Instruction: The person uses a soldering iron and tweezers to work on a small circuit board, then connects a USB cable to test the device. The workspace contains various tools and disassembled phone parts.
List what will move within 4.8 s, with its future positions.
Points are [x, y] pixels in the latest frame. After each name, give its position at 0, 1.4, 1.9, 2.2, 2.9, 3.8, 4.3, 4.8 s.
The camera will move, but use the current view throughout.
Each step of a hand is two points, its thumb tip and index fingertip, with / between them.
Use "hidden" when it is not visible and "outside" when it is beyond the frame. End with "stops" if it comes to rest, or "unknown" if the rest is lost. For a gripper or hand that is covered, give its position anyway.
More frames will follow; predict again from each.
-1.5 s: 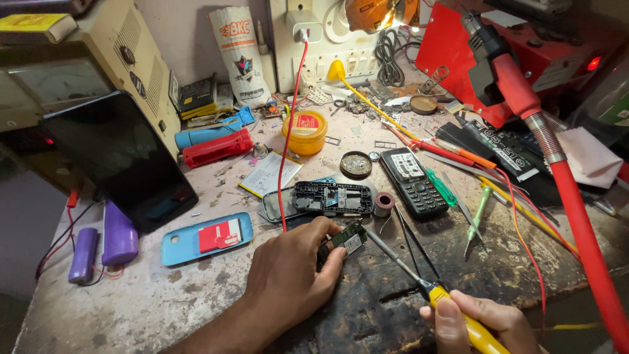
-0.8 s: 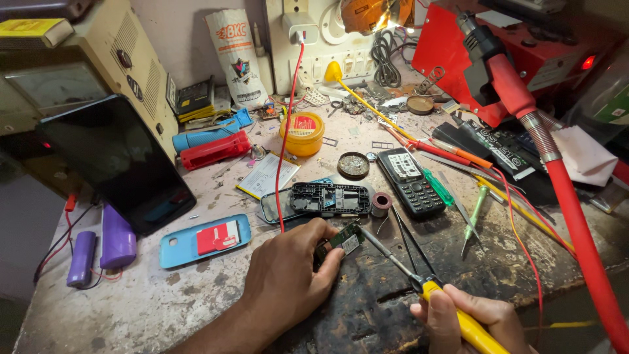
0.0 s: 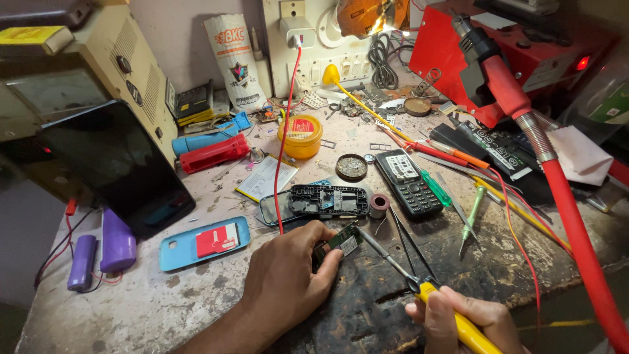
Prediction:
right hand: [442, 294]/[447, 293] [437, 288]/[430, 299] [437, 292]/[436, 296] [430, 294]/[426, 302] [435, 292]/[432, 299] [435, 293]/[443, 293] stops

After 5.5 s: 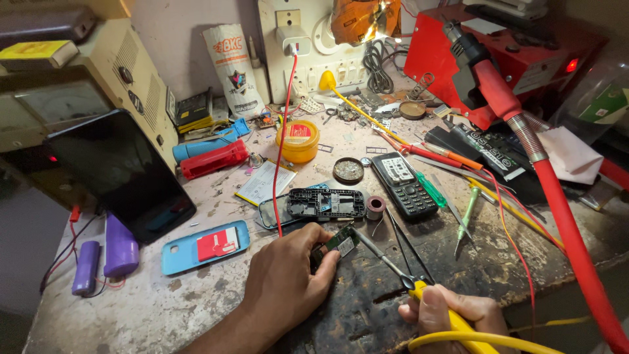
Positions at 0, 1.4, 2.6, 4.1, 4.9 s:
yellow soldering iron: [425, 293] [426, 294] [548, 144] [430, 104] [430, 104]
green phone circuit board: [335, 245] [336, 246] [343, 230] [361, 252] [391, 272]
left hand: [336, 256]/[327, 236] [336, 256]/[327, 237] [333, 247]/[332, 227] [348, 242]/[349, 227] [395, 292]/[383, 253]
right hand: [432, 292]/[436, 295] [437, 291]/[442, 296] [538, 171]/[558, 152] [385, 286]/[394, 245] [429, 306]/[436, 260]

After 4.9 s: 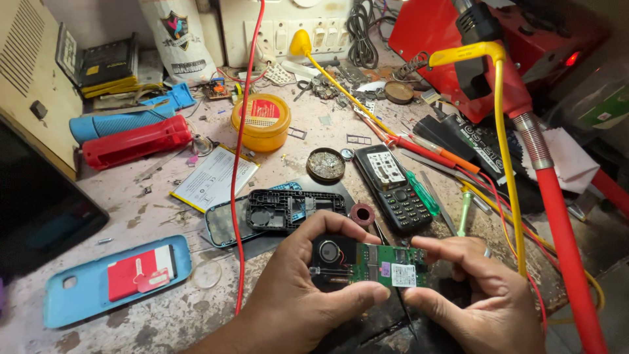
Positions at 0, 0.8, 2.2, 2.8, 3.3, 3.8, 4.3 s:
green phone circuit board: [371, 264] [372, 263] [392, 299] [357, 273] [366, 286] [367, 287] [367, 292]
black metal tweezers: [383, 239] [383, 239] [383, 239] [383, 239] [476, 227] [454, 277] [440, 313]
left hand: [383, 297]/[367, 243] [383, 293]/[368, 245] [374, 311]/[383, 269] [371, 280]/[361, 248] [365, 294]/[350, 268] [370, 316]/[350, 276] [375, 321]/[341, 294]
right hand: [410, 298]/[420, 244] [409, 293]/[422, 243] [448, 262]/[449, 241] [427, 290]/[434, 253] [472, 263]/[484, 229] [475, 302]/[472, 288] [457, 330]/[443, 325]

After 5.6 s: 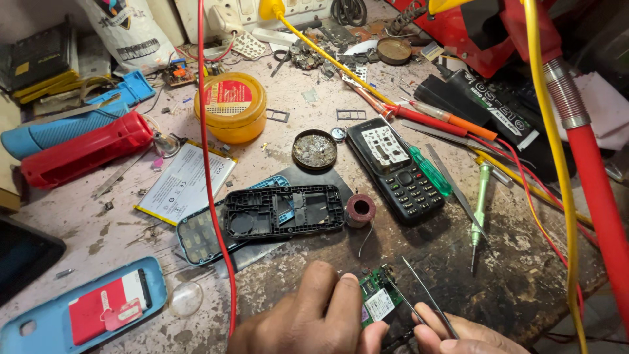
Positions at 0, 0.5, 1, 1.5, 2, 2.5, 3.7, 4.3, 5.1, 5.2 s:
left hand: [372, 334]/[344, 292] [371, 328]/[345, 276] [374, 324]/[351, 278] stops
right hand: [461, 344]/[435, 322] outside/[437, 328] [465, 350]/[434, 325] outside/[434, 328] [461, 353]/[439, 324] outside/[438, 325] stops

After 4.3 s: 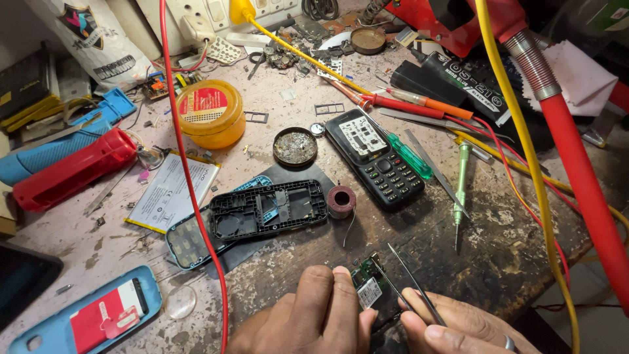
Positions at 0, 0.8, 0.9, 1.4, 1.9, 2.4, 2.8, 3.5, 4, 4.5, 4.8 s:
green phone circuit board: [366, 288] [366, 288] [365, 289] [364, 290] [360, 293] [359, 303] [361, 303] [368, 306] stops
black metal tweezers: [418, 297] [414, 297] [418, 296] [421, 300] [432, 299] [486, 280] [474, 285] [444, 281] [443, 278] [442, 279] [481, 278]
left hand: [362, 308]/[335, 267] [361, 307]/[335, 268] [360, 310]/[334, 269] [359, 312]/[333, 271] [363, 315]/[339, 270] [372, 323]/[341, 279] [375, 325]/[343, 280] [380, 327]/[351, 278] stops
right hand: [447, 334]/[426, 303] [451, 333]/[431, 304] [450, 336]/[429, 307] [417, 320]/[449, 319] [413, 304]/[451, 302] [501, 289]/[466, 256] [457, 294]/[458, 278] [424, 289]/[429, 271] [423, 291]/[430, 276] [430, 295]/[436, 281] [461, 282]/[469, 257]

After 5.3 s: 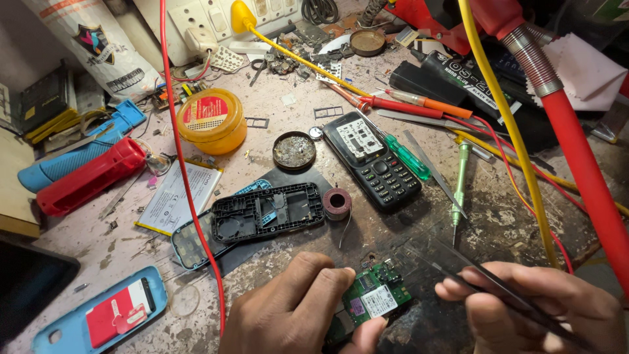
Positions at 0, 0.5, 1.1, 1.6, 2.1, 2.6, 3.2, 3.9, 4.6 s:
black metal tweezers: [496, 291] [464, 311] [459, 311] [455, 311] [450, 307] [448, 307] [448, 307] [445, 307] [490, 296]
right hand: [516, 296]/[490, 263] [472, 321]/[492, 305] [461, 314]/[489, 304] [459, 315]/[502, 301] [450, 309]/[492, 311] [450, 322]/[478, 307] [450, 311]/[489, 311] [428, 307]/[455, 294] [479, 300]/[512, 291]

